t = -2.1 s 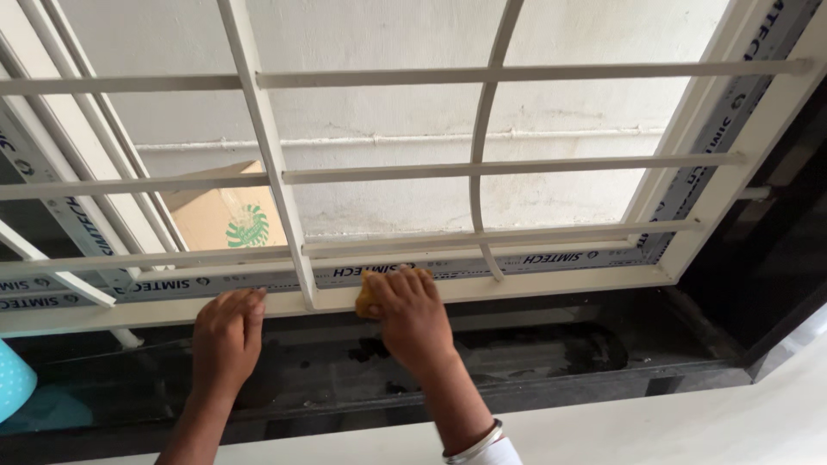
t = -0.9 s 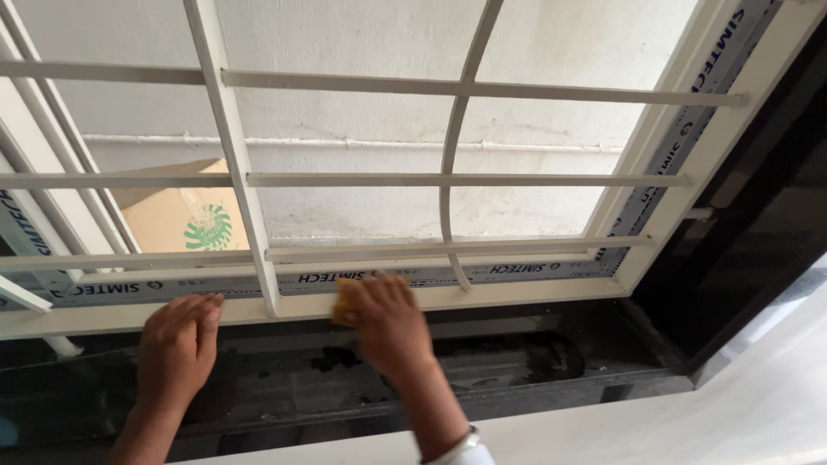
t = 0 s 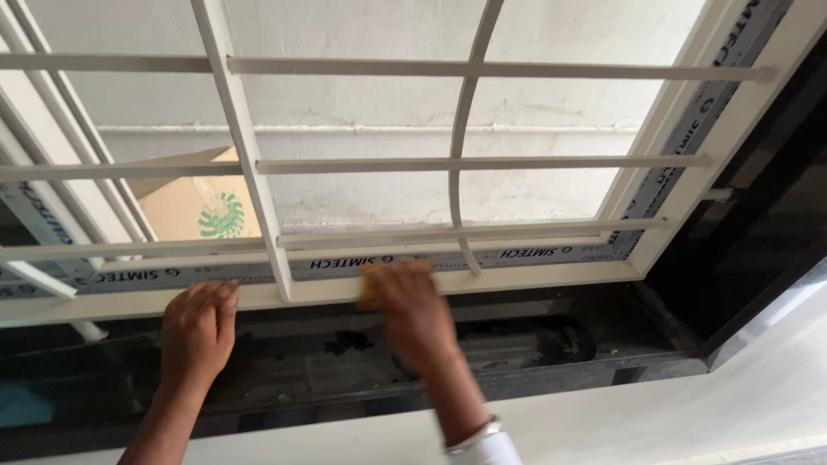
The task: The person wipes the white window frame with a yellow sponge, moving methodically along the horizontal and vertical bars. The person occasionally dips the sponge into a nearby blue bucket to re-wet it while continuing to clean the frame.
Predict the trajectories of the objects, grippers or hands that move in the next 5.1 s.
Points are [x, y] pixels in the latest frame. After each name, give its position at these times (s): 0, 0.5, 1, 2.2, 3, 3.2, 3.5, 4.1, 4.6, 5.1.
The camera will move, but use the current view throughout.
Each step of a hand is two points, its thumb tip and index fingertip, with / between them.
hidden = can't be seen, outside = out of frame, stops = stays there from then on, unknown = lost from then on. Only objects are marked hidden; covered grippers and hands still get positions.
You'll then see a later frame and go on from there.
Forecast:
yellow sponge cloth: [376, 282] [439, 293] [555, 268] [585, 252] [528, 263] [566, 263] [594, 257] [502, 265] [572, 260] [588, 259]
left hand: [232, 294]/[236, 286] [227, 296]/[231, 288] [230, 295]/[232, 287] [240, 297]/[232, 284] [247, 300]/[236, 285] stops
right hand: [398, 297]/[373, 273] [449, 308]/[436, 283] [562, 276]/[559, 265] [588, 256]/[593, 255] [533, 271]/[537, 255] [573, 269]/[575, 263] [599, 262]/[602, 254] [489, 280]/[493, 261] [577, 266]/[580, 257] [588, 265]/[594, 256]

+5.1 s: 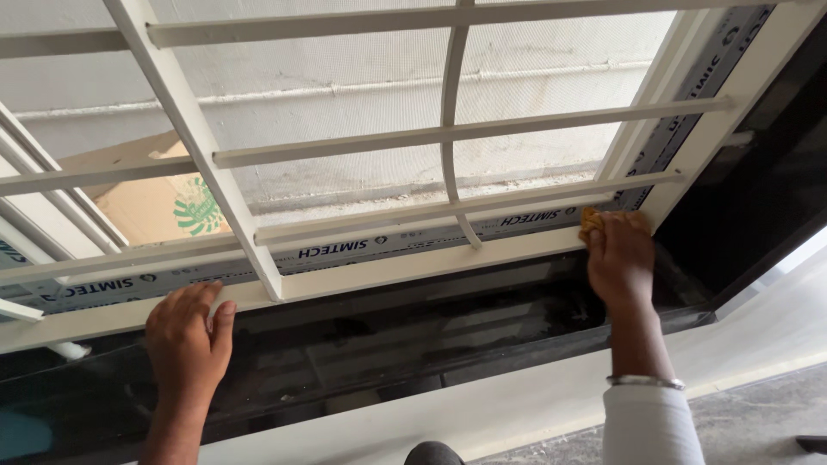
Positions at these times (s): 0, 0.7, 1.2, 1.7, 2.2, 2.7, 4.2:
yellow sponge cloth: [593, 222] [504, 238] [595, 217] [527, 233] [532, 232] [591, 216] [567, 233]
right hand: [593, 229]/[599, 218] [507, 249]/[506, 233] [600, 221]/[603, 216] [521, 241]/[525, 232] [532, 237]/[535, 236] [591, 224]/[599, 216] [564, 240]/[569, 232]

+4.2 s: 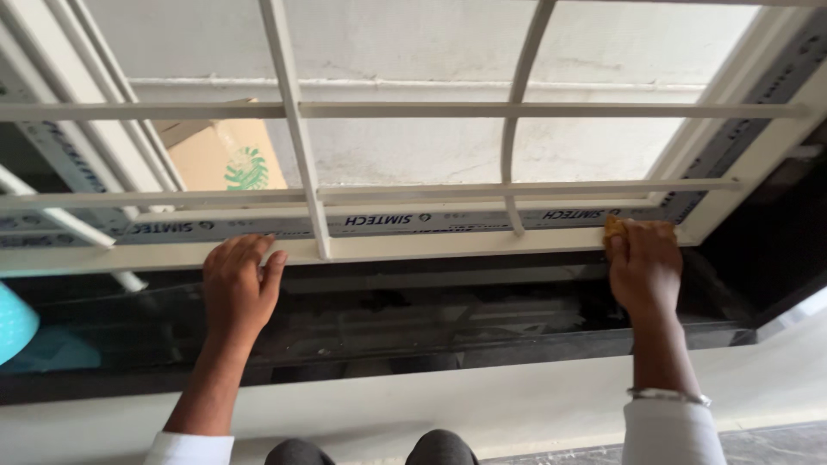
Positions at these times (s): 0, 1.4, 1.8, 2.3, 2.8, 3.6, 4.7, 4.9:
yellow sponge cloth: [616, 230] [627, 217] [566, 219] [525, 176] [515, 124] [510, 151] [505, 146] [508, 127]
right hand: [613, 237]/[619, 229] [628, 222]/[636, 216] [575, 218]/[570, 212] [507, 191]/[499, 167] [505, 141]/[494, 125] [500, 170]/[493, 160] [492, 156]/[491, 137] [492, 145]/[491, 128]

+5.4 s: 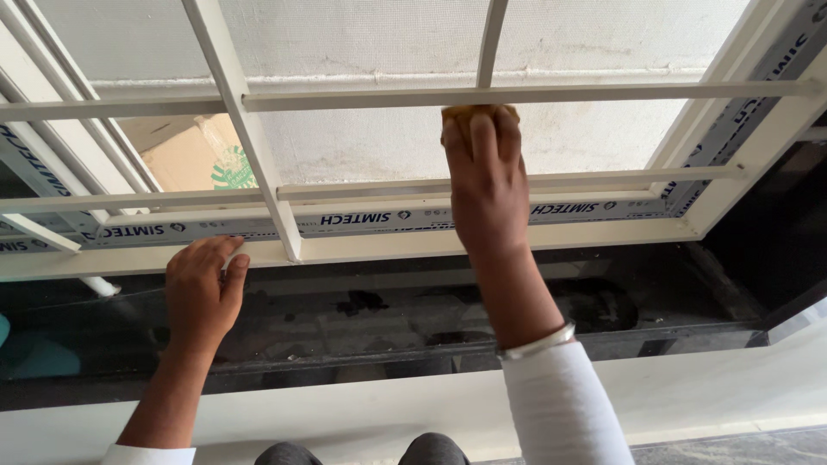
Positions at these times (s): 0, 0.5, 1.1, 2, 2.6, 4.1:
yellow sponge cloth: [477, 118] [472, 126] [476, 150] [490, 213] [490, 210] [413, 228]
right hand: [461, 143]/[454, 119] [457, 151]/[453, 131] [464, 171]/[453, 152] [481, 227]/[471, 217] [476, 230]/[467, 207] [415, 259]/[387, 243]

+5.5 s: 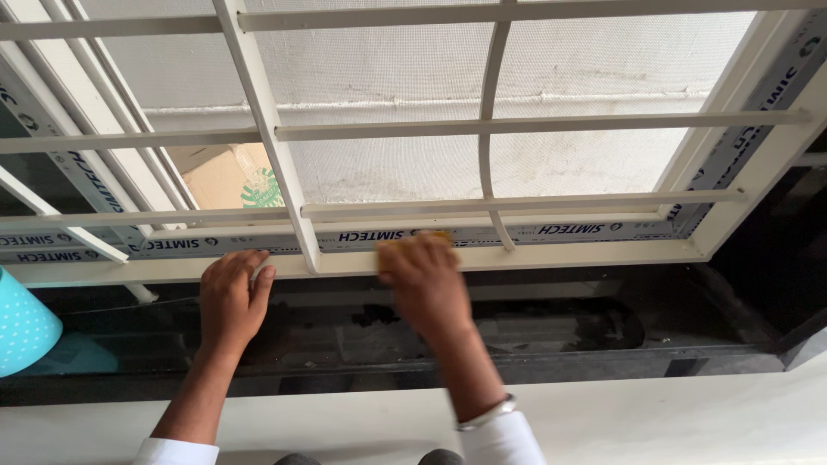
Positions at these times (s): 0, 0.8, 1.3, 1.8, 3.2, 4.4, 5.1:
yellow sponge cloth: [408, 248] [375, 255] [433, 251] [393, 254] [342, 255] [308, 378] [298, 263]
left hand: [270, 266]/[264, 255] [268, 265]/[263, 254] [267, 265]/[262, 256] [283, 352]/[297, 327] [267, 297]/[258, 278] [303, 388]/[305, 358] [286, 264]/[296, 258]
right hand: [389, 270]/[382, 246] [382, 284]/[353, 251] [415, 263]/[412, 243] [379, 273]/[381, 248] [337, 278]/[329, 246] [351, 359]/[356, 350] [403, 310]/[413, 298]

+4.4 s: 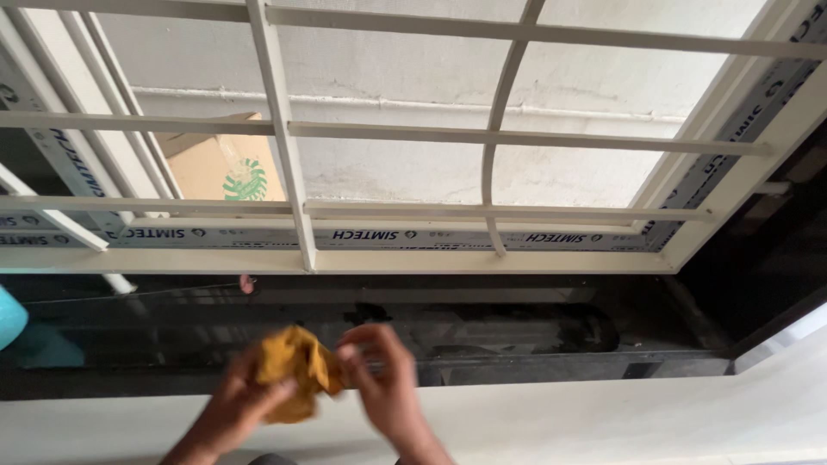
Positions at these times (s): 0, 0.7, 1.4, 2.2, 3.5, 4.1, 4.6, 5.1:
yellow sponge cloth: [297, 371] [288, 255] [223, 251] [246, 270] [205, 260] [190, 256] [288, 259] [177, 247]
left hand: [290, 381]/[292, 351] [276, 256]/[285, 250] [222, 253]/[212, 255] [240, 262]/[235, 252] [200, 253]/[189, 250] [183, 246]/[176, 247] [286, 252]/[279, 252] [165, 237]/[158, 238]
right hand: [344, 351]/[348, 343] [396, 304]/[407, 293] [394, 303]/[403, 298] [387, 302]/[398, 303] [385, 303]/[404, 292] [388, 302]/[403, 297] [382, 304]/[399, 297] [387, 296]/[402, 293]

